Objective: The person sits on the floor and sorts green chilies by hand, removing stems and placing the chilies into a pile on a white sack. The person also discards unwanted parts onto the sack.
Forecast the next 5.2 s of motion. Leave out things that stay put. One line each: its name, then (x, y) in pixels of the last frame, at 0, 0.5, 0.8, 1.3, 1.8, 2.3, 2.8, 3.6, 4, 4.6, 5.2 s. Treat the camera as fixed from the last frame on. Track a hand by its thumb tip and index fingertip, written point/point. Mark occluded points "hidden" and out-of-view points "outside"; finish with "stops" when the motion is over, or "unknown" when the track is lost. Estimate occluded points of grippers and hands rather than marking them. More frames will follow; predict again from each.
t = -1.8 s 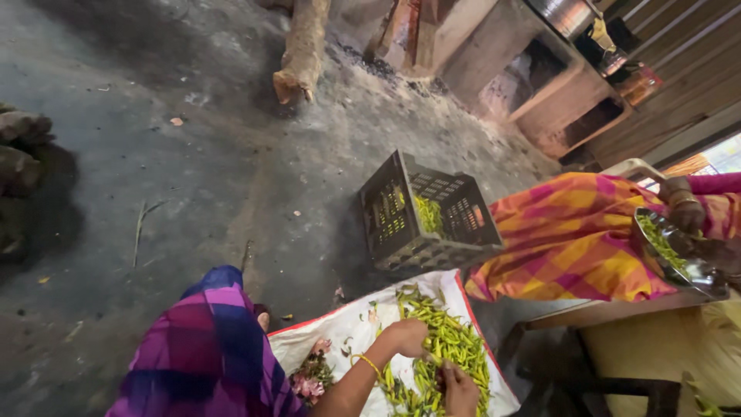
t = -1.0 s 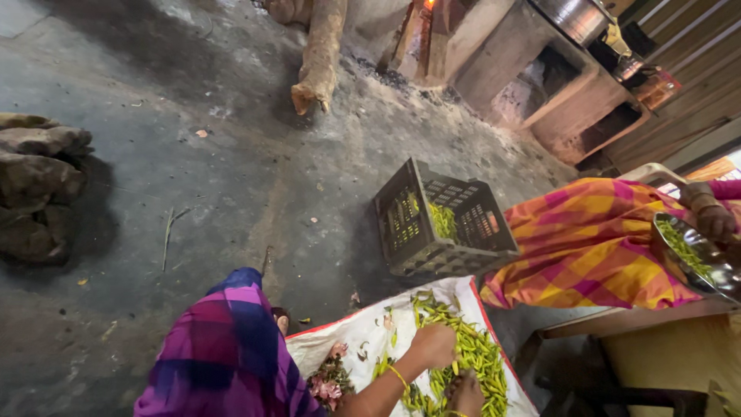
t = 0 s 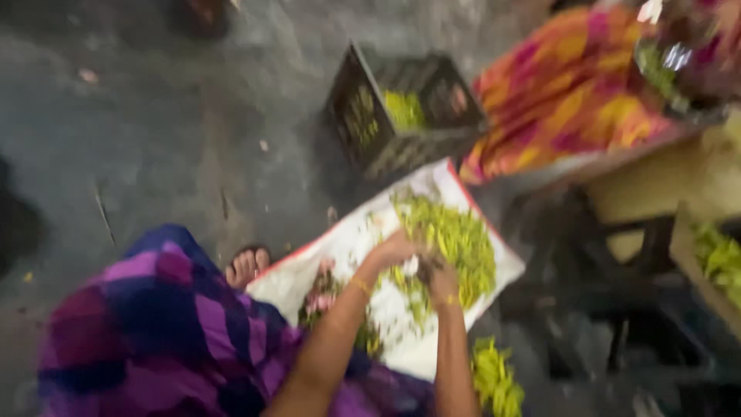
handful of green chilies: hidden (405, 231) (379, 238) (363, 229) (351, 226) (364, 237) (373, 244) (379, 250) stops
left hand: (440, 242)/(434, 238) (424, 223)/(426, 235) (394, 214)/(397, 226) (374, 207)/(382, 205) (365, 200)/(367, 199) (378, 213)/(381, 210) (385, 224)/(389, 221) (392, 228)/(395, 226) stops
right hand: (423, 254)/(421, 253) (416, 253)/(415, 248) (393, 266)/(389, 260) (374, 265)/(377, 256) (372, 269)/(378, 264) (425, 282)/(414, 286) (408, 275)/(405, 267) (432, 318)/(439, 310) (446, 301)/(454, 303) (425, 305)/(422, 313) (445, 290)/(437, 305)

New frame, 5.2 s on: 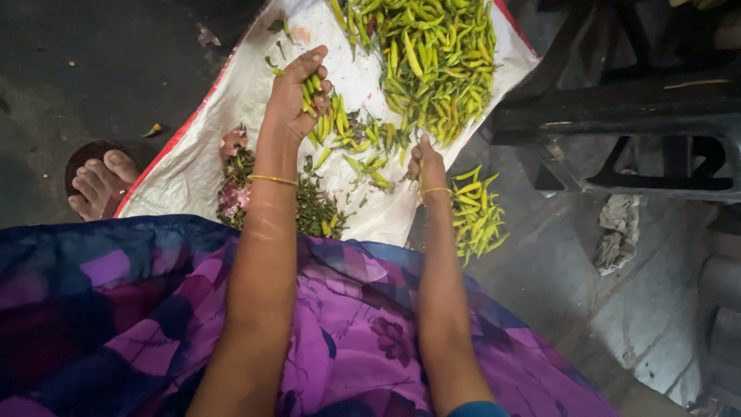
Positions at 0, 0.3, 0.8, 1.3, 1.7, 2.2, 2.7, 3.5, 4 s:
handful of green chilies: (310, 93) (317, 92) (315, 89) (319, 91) (312, 89) (310, 91) (292, 90) (299, 92) (303, 95)
few slender green chilies: (373, 175) (380, 172) (408, 163) (435, 167) (484, 220) hidden hidden hidden hidden
left hand: (324, 46)/(331, 36) (330, 45)/(337, 35) (326, 43)/(333, 33) (332, 44)/(339, 34) (323, 37)/(330, 28) (318, 42)/(326, 34) (298, 39)/(306, 30) (303, 41)/(310, 35) (310, 43)/(316, 37)
right hand: (419, 127)/(408, 146) (371, 162)/(378, 158) (405, 141)/(389, 140) (430, 134)/(421, 136) (473, 207)/(483, 203) (350, 124)/(355, 102) (379, 133)/(375, 120) (392, 131)/(386, 119) (393, 137)/(397, 113)

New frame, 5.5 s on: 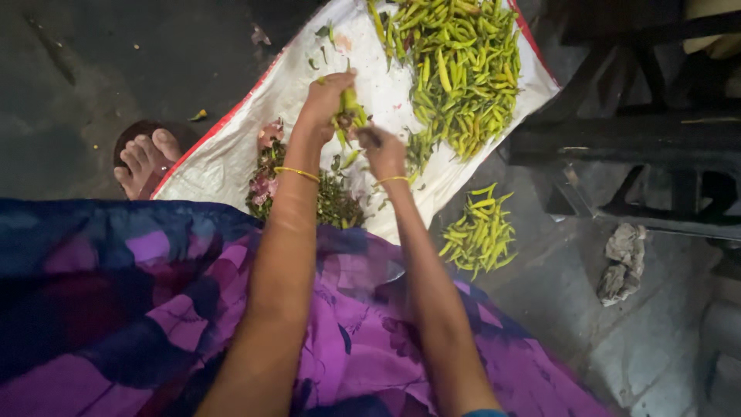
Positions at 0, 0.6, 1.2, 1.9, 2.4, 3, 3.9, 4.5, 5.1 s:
handful of green chilies: (346, 107) (343, 105) (349, 90) (312, 48) hidden hidden hidden hidden hidden
small bunch of green chilies with stems: hidden hidden hidden hidden (349, 119) (340, 124) (404, 80) (424, 93) (439, 88)
left hand: (362, 62)/(363, 73) (374, 95)/(374, 89) (361, 47)/(369, 72) outside/(324, 15) outside (349, 116)/(337, 107) (391, 86)/(396, 70) (403, 106)/(409, 91) (410, 108)/(428, 70)
right hand: (361, 128)/(353, 123) (389, 114)/(390, 111) (377, 91)/(379, 84) (337, 108)/(331, 101) (321, 142)/(314, 138) (342, 109)/(343, 105) (388, 89)/(387, 83) (423, 98)/(421, 90) (437, 96)/(432, 89)

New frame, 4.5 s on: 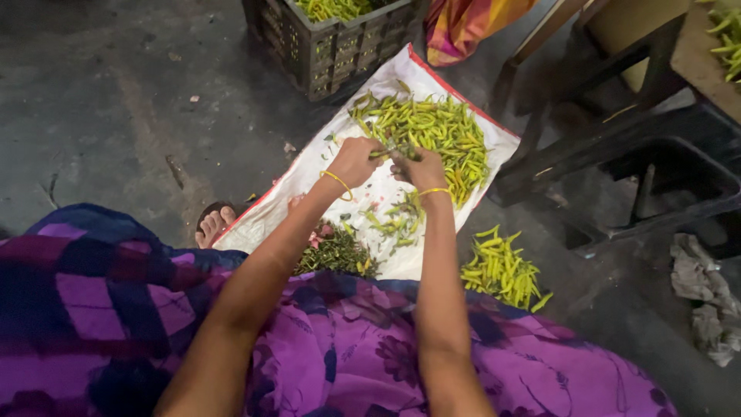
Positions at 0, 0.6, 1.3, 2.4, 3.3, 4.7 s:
small bunch of green chilies with stems: (396, 153) (398, 141) (389, 141) (421, 150) (420, 149) (386, 156)
left hand: (382, 162)/(384, 153) (379, 155)/(383, 129) (383, 149)/(385, 129) (358, 181)/(363, 164) (383, 147)/(387, 144) (389, 137)/(390, 151)
right hand: (395, 155)/(395, 152) (399, 147)/(397, 145) (384, 143)/(382, 149) (424, 141)/(417, 136) (426, 140)/(420, 134) (399, 153)/(405, 146)

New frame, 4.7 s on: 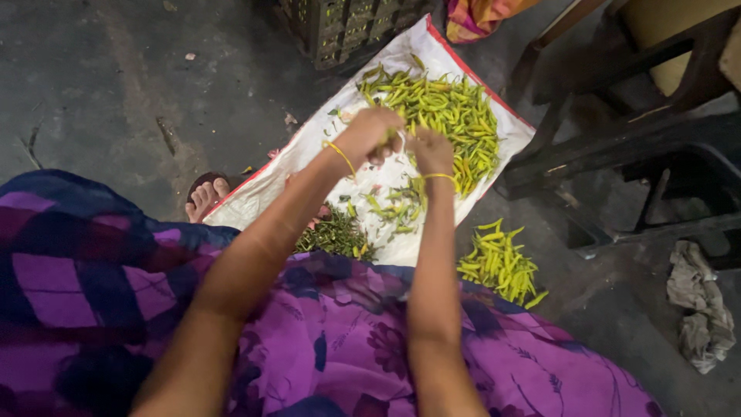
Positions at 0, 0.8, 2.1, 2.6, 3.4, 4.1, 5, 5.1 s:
small bunch of green chilies with stems: (394, 138) (364, 111) (335, 159) (323, 162) (322, 156) (320, 149) (340, 111) (343, 105)
left hand: (399, 118)/(398, 133) (377, 122)/(377, 102) (343, 150)/(343, 163) (334, 153)/(333, 154) (336, 153)/(335, 162) (338, 145)/(338, 149) (352, 112)/(352, 117) (364, 99)/(362, 113)
right hand: (407, 135)/(415, 128) (376, 103)/(384, 88) (356, 135)/(355, 133) (355, 147)/(360, 139) (351, 139)/(345, 127) (362, 132)/(364, 129) (353, 139)/(360, 129) (364, 136)/(363, 120)

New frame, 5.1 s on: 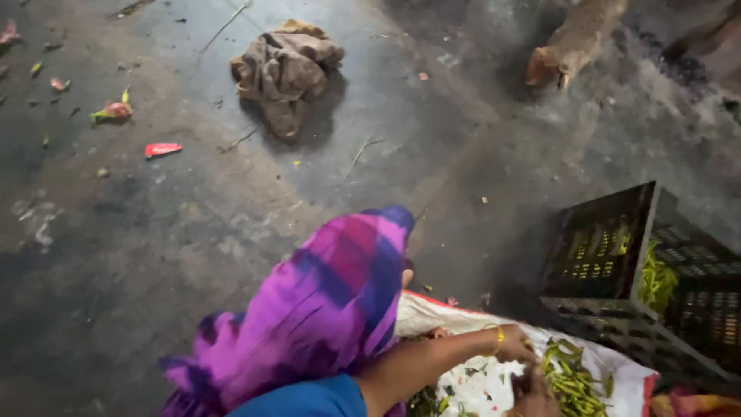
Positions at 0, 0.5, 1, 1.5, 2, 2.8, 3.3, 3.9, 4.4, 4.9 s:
small bunch of green chilies with stems: (542, 356) (601, 378) (582, 387) (564, 394) (561, 374) (537, 383) (506, 355) hidden hidden hidden
left hand: (557, 370)/(539, 368) outside outside (585, 416)/(580, 409) (577, 383)/(574, 387) (560, 380)/(552, 386) (536, 340)/(536, 349) (539, 345)/(541, 336) (434, 406)/(442, 406) (435, 392)/(437, 390)
right hand: (510, 369)/(522, 359) (593, 358)/(602, 356) (592, 410)/(600, 412) outside outside outside (464, 407)/(468, 403) (463, 405)/(473, 397) (471, 405)/(469, 408) (464, 410)/(482, 404)

